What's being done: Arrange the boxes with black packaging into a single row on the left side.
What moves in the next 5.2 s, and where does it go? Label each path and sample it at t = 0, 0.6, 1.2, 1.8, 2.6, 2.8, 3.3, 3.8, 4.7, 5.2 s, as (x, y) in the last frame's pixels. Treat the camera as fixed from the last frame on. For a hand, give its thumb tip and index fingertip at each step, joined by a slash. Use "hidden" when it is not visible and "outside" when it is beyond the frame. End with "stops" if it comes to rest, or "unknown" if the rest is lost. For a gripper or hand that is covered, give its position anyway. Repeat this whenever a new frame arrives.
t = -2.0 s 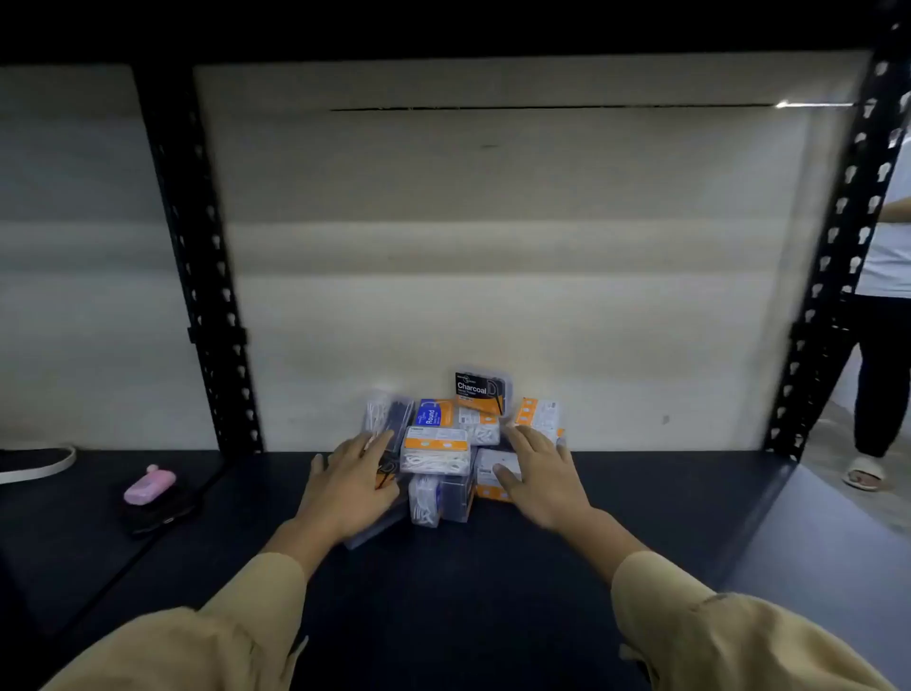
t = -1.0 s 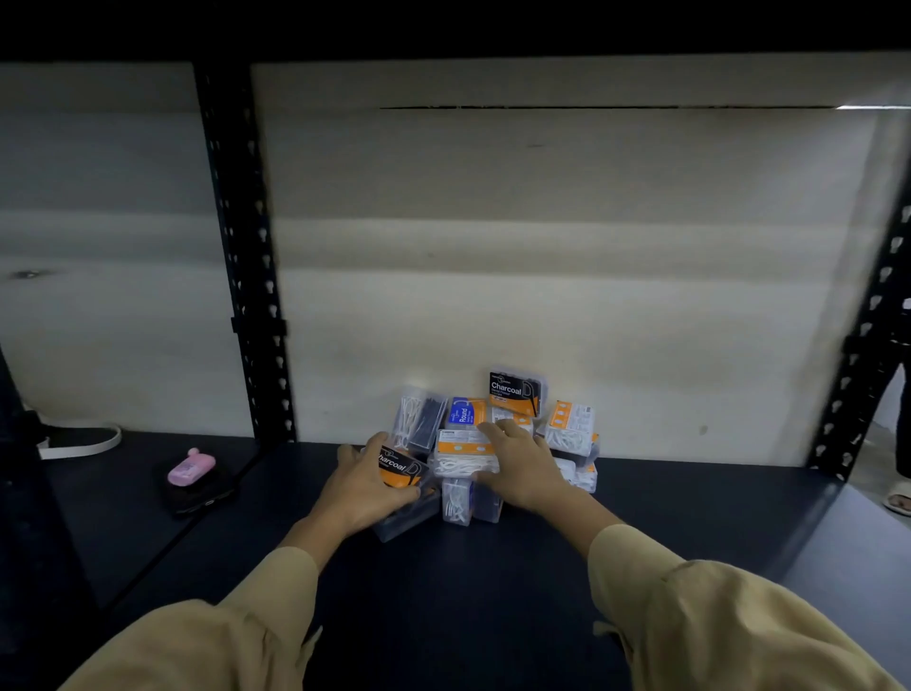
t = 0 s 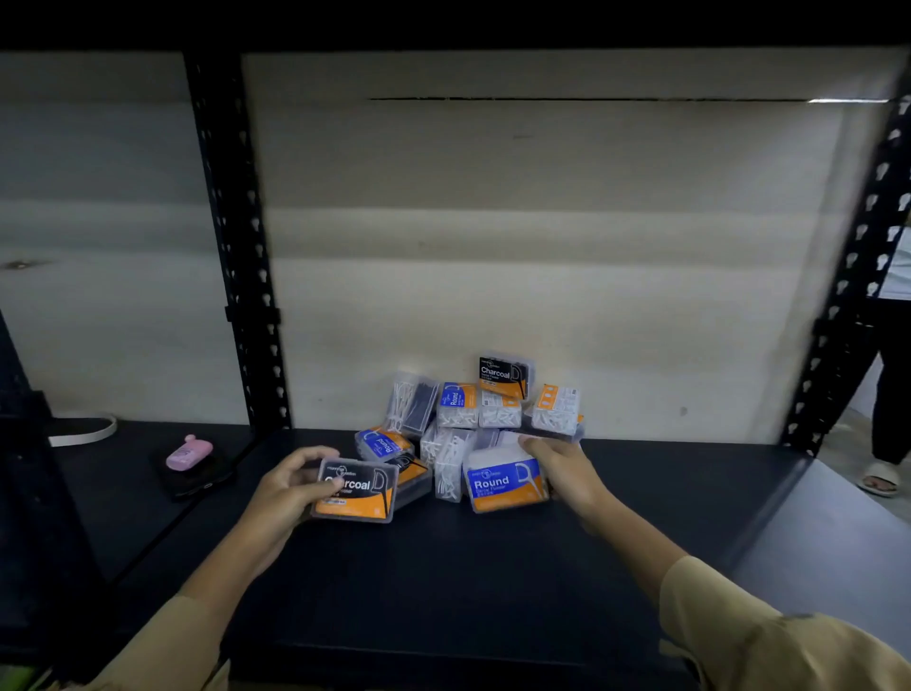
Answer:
black Charcoal floss pick box: (354, 490) (334, 529) (296, 541) stops
blue and white Round floss pick box: (505, 479) (465, 530) (458, 536) stops
black Charcoal floss pick box: (410, 482) (410, 482) (410, 482) (410, 482) (373, 489) (361, 481) (325, 495) (314, 507) (310, 495) (310, 495)
black Charcoal floss pick box: (478, 468) (478, 468) (478, 468) (478, 468) (476, 465) (475, 463) (492, 466) (467, 464) (377, 444) (327, 445)
left hand: (343, 486)/(343, 460) (329, 546)/(344, 483) (296, 550)/(325, 510) (365, 466)/(362, 455) (369, 504)/(357, 477) (349, 504)/(347, 465) (297, 492)/(335, 472) (295, 486)/(328, 488) (368, 432)/(374, 429) (322, 432)/(321, 406)
right hand: (520, 436)/(512, 450) (479, 489)/(483, 512) (456, 539)/(452, 497) (484, 467)/(473, 464) (460, 469)/(481, 448) (465, 469)/(481, 451) (510, 441)/(518, 437) (489, 442)/(491, 424) (418, 499)/(410, 450) (439, 544)/(426, 491)

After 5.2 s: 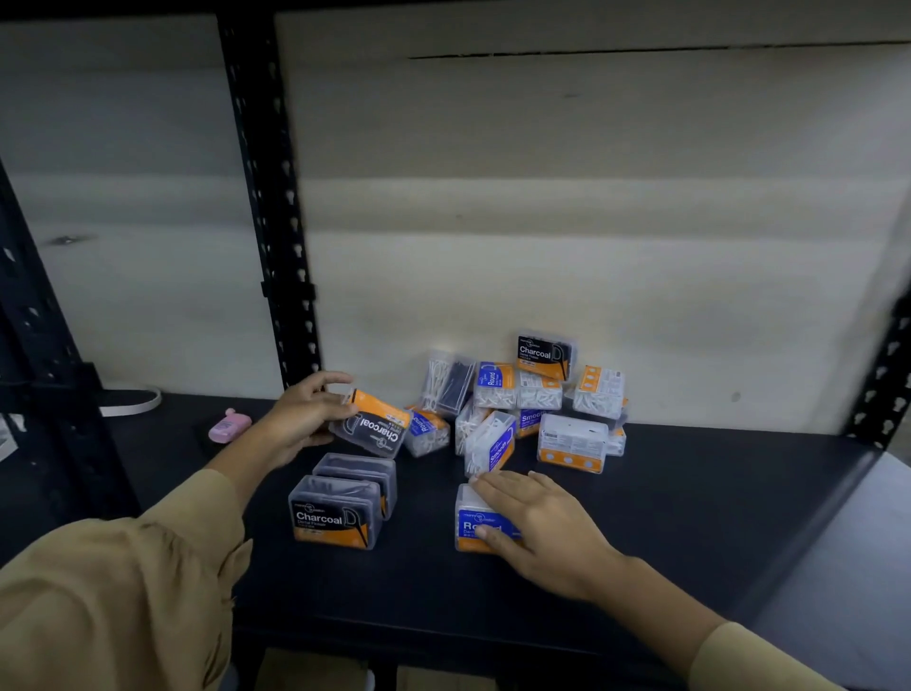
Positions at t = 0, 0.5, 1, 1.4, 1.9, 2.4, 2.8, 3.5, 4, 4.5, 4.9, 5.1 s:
black Charcoal floss pick box: (369, 423) (377, 436) (368, 457) (366, 457) (355, 466) (347, 459) stops
blue and white Smooth floss pick box: (490, 445) (490, 445) (490, 445) (490, 445) (490, 445) (490, 445) (502, 441) (504, 451) (506, 453) (509, 456) (551, 463) (583, 473)
blue and white Smooth floss pick box: (572, 443) (572, 443) (572, 443) (572, 443) (572, 443) (572, 443) (567, 438) (585, 468) (590, 472) (602, 478) (620, 504) (631, 514)
left hand: (360, 410)/(359, 383) (384, 441)/(396, 429) (408, 443)/(417, 444) (384, 437)/(372, 455) (369, 444)/(365, 464) (419, 416)/(420, 423) (504, 428)/(495, 411) (498, 446)/(505, 418) (495, 446)/(507, 419) (496, 449)/(506, 426) (533, 454)/(544, 432) (560, 461)/(577, 441)
right hand: (484, 529)/(466, 473) (484, 531)/(466, 472) (484, 529)/(468, 472) (475, 530)/(467, 470) (473, 534)/(466, 472) (501, 495)/(481, 454) (574, 425)/(569, 398) (586, 477)/(585, 456) (590, 484)/(598, 429) (611, 486)/(608, 445) (642, 506)/(628, 472) (654, 514)/(638, 480)

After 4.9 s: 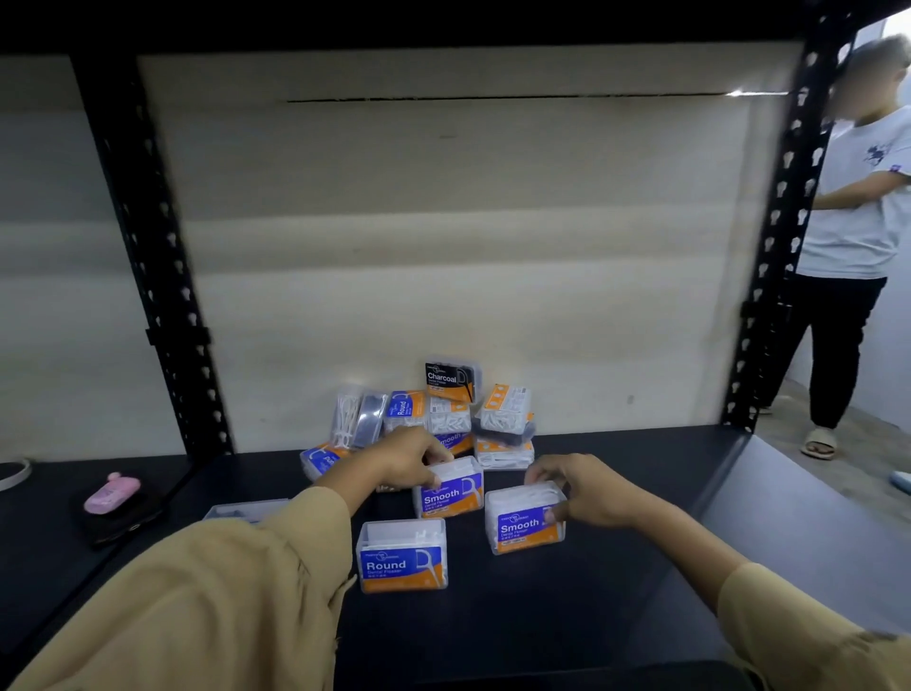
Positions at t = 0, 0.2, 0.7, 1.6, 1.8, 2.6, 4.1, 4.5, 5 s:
blue and white Smooth floss pick box: (450, 489) (480, 494) (518, 501) (521, 529) stops
blue and white Smooth floss pick box: (524, 519) (533, 527) (534, 527) (540, 562) (539, 571) stops
black Charcoal floss pick box: (451, 380) (451, 380) (451, 380) (451, 380) (451, 380) (451, 380) (432, 413) (412, 494) (411, 500)
blue and white Smooth floss pick box: (505, 407) (505, 407) (505, 407) (505, 407) (505, 407) (505, 407) (518, 423) (527, 479) (526, 482)
left hand: (440, 480)/(452, 456) (466, 484)/(484, 461) (500, 489)/(523, 473) (402, 569)/(419, 537) (398, 574)/(417, 545) (456, 424)/(460, 402) (429, 407)/(435, 382) (411, 489)/(419, 462) (416, 494)/(427, 460)
right hand: (543, 518)/(528, 486) (552, 524)/(536, 493) (536, 534)/(516, 456) (540, 575)/(512, 497) (539, 584)/(509, 502) (530, 430)/(531, 415) (527, 385)/(516, 425) (525, 442)/(527, 476) (507, 451)/(513, 451)

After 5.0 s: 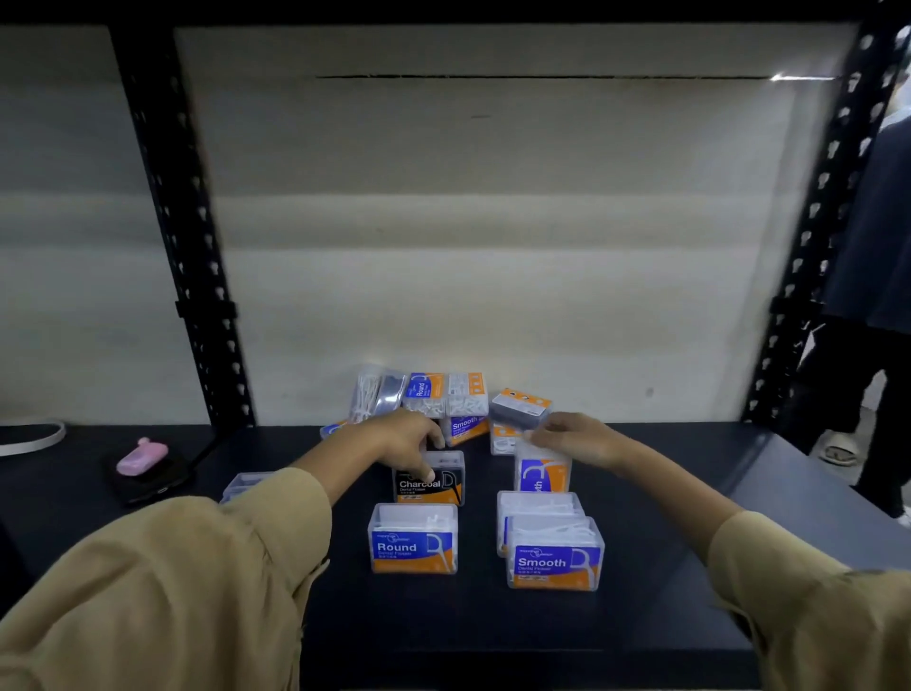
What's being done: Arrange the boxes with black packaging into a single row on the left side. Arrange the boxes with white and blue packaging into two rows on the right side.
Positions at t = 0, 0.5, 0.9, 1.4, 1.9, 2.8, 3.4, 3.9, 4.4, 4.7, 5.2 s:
black Charcoal floss pick box: (428, 479) (429, 477) (429, 477) (431, 479) (351, 479) (282, 474) (276, 473) (271, 447) stops
blue and white Smooth floss pick box: (542, 467) (545, 468) (522, 460) (529, 474) (528, 476) (534, 482) stops
left hand: (434, 473)/(444, 441) (438, 471)/(448, 447) (437, 473)/(448, 449) (442, 466)/(454, 444) (361, 470)/(381, 447) (263, 458)/(296, 457) (246, 460)/(287, 463) (359, 410)/(355, 393) (411, 406)/(379, 384) (395, 393)/(372, 380) (380, 383)/(367, 374)
right hand: (525, 435)/(531, 436) (525, 458)/(509, 445) (537, 448)/(537, 431) (535, 449)/(526, 438) (532, 457)/(513, 447) (539, 469)/(513, 463) (544, 480)/(516, 475) (495, 404)/(489, 403) (481, 411)/(469, 376) (483, 396)/(472, 369) (484, 376)/(496, 365)

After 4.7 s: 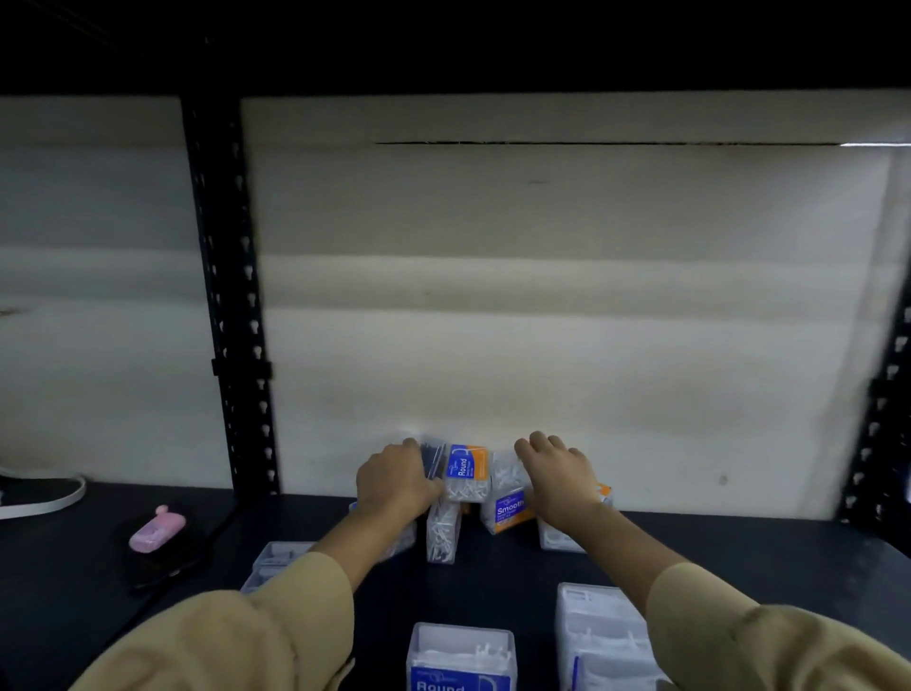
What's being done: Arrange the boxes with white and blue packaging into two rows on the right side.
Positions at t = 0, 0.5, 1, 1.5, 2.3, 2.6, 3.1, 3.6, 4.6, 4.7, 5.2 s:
black Charcoal floss pick box: (430, 459) (429, 478) (438, 566) (438, 587) (313, 502) (305, 532) (315, 538) (314, 540) hidden hidden hidden
blue and white Smooth floss pick box: (511, 469) (538, 472) (559, 547) (584, 575) (586, 578) (587, 577) (590, 578) (598, 578) stops
black Charcoal floss pick box: (602, 496) (602, 496) (602, 496) (602, 496) (602, 496) (602, 496) (602, 496) (602, 496) (602, 496) (602, 496) (583, 498)
left hand: (436, 473)/(410, 455) (423, 465)/(408, 451) (431, 548)/(429, 521) (438, 575)/(446, 531) (304, 494)/(323, 464) (294, 529)/(313, 505) (335, 512)/(330, 527) (328, 518)/(334, 533) (435, 446)/(435, 454) (465, 450)/(445, 454) (490, 469)/(457, 459)
right hand: (535, 480)/(521, 447) (540, 461)/(553, 447) (549, 533)/(560, 498) (542, 561)/(536, 536) (572, 552)/(555, 542) (573, 553)/(554, 546) (597, 548)/(555, 551) (600, 560)/(558, 563) (604, 478)/(596, 482) (590, 480)/(596, 469) (576, 517)/(588, 478)

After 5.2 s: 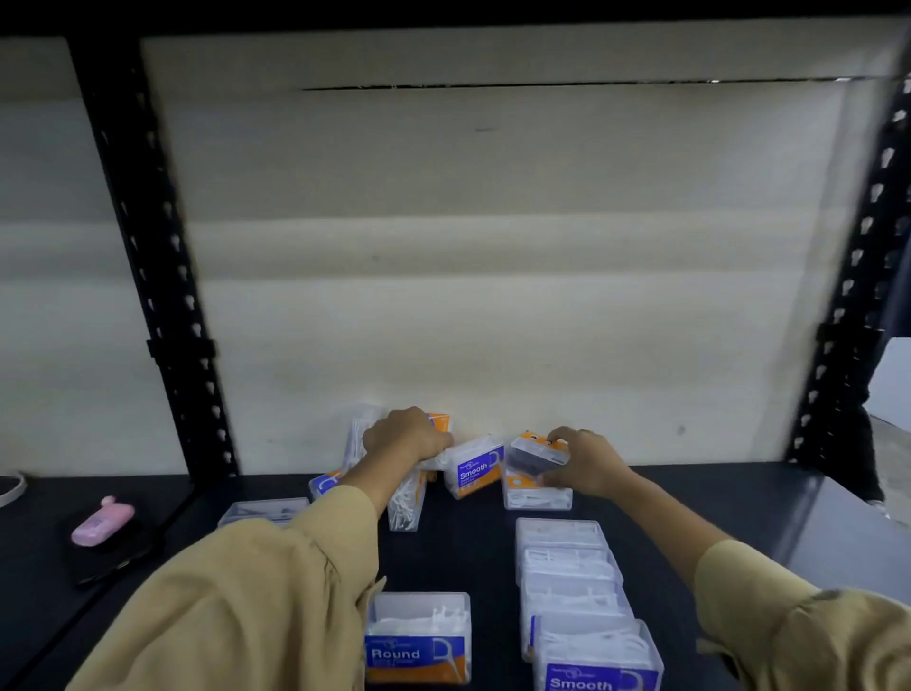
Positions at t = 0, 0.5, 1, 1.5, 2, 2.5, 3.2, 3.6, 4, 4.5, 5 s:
blue and white Round floss pick box: (434, 440) (447, 448) (467, 512) (474, 522) (474, 522) (459, 527) (426, 566) (427, 568) stops
black Charcoal floss pick box: (538, 457) (557, 456) (544, 462) (511, 455) (466, 423) (394, 435) (243, 478) (260, 493) (255, 500) (247, 493) (247, 493)
left hand: (450, 435)/(417, 428) (439, 460)/(429, 426) (458, 518)/(463, 475) (486, 502)/(471, 455) (451, 417)/(442, 411) (389, 411)/(384, 396) (273, 470)/(286, 440) (278, 487)/(301, 476) (289, 480)/(297, 497) (342, 441)/(331, 427) (374, 438)/(344, 420)
right hand: (537, 476)/(549, 438) (567, 427)/(571, 456) (557, 426)/(553, 459) (529, 418)/(522, 451) (512, 437)/(498, 455) (464, 523)/(452, 487) (430, 561)/(410, 540) (436, 540)/(411, 535) (440, 550)/(408, 554) (419, 482)/(416, 496) (370, 479)/(412, 457)

